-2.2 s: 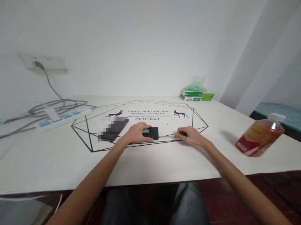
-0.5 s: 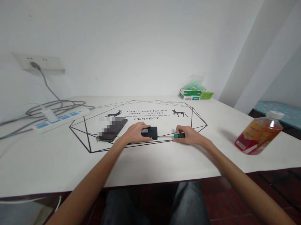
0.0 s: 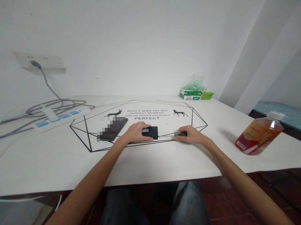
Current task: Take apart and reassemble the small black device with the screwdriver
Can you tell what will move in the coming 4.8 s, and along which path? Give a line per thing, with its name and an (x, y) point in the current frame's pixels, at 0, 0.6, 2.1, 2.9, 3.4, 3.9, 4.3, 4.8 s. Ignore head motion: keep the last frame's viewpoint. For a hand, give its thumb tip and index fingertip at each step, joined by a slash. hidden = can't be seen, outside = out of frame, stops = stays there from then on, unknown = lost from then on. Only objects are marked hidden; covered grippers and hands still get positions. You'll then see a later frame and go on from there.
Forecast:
green and black screwdriver: (179, 134) (180, 133) (180, 132) (184, 128) (185, 126) (185, 127) (184, 128) (183, 129)
left hand: (153, 140)/(151, 126) (153, 140)/(151, 126) (160, 134)/(160, 130) (163, 125)/(164, 127) (158, 136)/(157, 127) (151, 123)/(145, 114) (134, 137)/(152, 130) (144, 142)/(145, 130)
right hand: (175, 138)/(182, 139) (174, 136)/(181, 139) (175, 134)/(181, 138) (178, 127)/(183, 132) (180, 125)/(185, 131) (180, 126)/(185, 131) (178, 128)/(183, 133) (177, 129)/(183, 134)

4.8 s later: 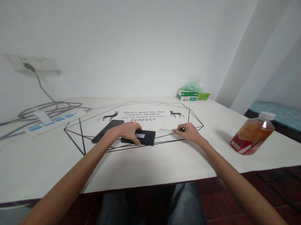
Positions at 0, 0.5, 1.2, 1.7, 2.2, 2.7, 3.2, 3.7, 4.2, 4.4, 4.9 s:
green and black screwdriver: (179, 130) (177, 131) (175, 133) (175, 133) (175, 132) (175, 132) (175, 132) (175, 133) (175, 133) (174, 134) (176, 132)
left hand: (139, 145)/(141, 132) (155, 147)/(154, 133) stops
right hand: (173, 130)/(179, 135) (171, 132)/(180, 137) (170, 133)/(178, 138) (169, 133)/(177, 138) (169, 133)/(177, 138) (169, 133)/(176, 137) (169, 133)/(176, 137) (169, 133)/(176, 138) (171, 136)/(176, 137) (170, 138)/(176, 136) (171, 134)/(177, 138)

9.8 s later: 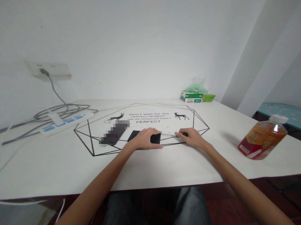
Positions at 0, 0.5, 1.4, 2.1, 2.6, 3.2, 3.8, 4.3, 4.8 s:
green and black screwdriver: (182, 134) (181, 134) (179, 133) (184, 128) (184, 134) (182, 138) (182, 138) (180, 139) (182, 137)
left hand: (162, 148)/(162, 133) (163, 148)/(162, 133) (160, 134)/(160, 134) (164, 128)/(166, 126) (155, 148)/(158, 131) (156, 147)/(158, 132) (156, 147)/(158, 133) (157, 144)/(157, 132) (157, 145)/(157, 132)
right hand: (176, 134)/(182, 140) (176, 137)/(182, 137) (175, 135)/(182, 135) (180, 129)/(186, 131) (178, 136)/(185, 140) (176, 141)/(184, 145) (176, 143)/(184, 145) (174, 142)/(183, 141) (176, 141)/(185, 142)

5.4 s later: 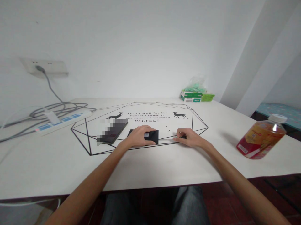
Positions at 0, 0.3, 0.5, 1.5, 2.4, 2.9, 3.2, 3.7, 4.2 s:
left hand: (156, 144)/(156, 131) (155, 144)/(156, 130) (156, 144)/(158, 131) (160, 144)/(162, 141) stops

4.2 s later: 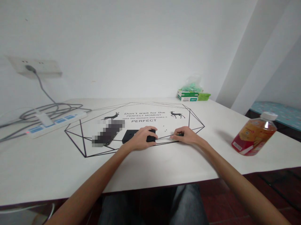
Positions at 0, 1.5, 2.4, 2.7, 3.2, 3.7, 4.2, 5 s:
green and black screwdriver: (177, 134) (181, 127) (180, 129) (181, 130) (182, 133) stops
small black device casing: (140, 136) (140, 137) (143, 136) (143, 118) (140, 122) (141, 126) (141, 124) (153, 120)
left hand: (156, 143)/(158, 140) (159, 130)/(159, 132) (148, 143)/(148, 130) (143, 113)/(148, 117) (138, 115)/(143, 116) (140, 117)/(143, 118) (137, 116)/(139, 118) (140, 123)/(139, 125)
right hand: (171, 138)/(177, 141) (176, 130)/(183, 129) (177, 130)/(182, 128) (169, 123)/(174, 125) (154, 125)/(150, 118) (152, 127)/(145, 121) (151, 125)/(149, 120) (156, 119)/(159, 125)

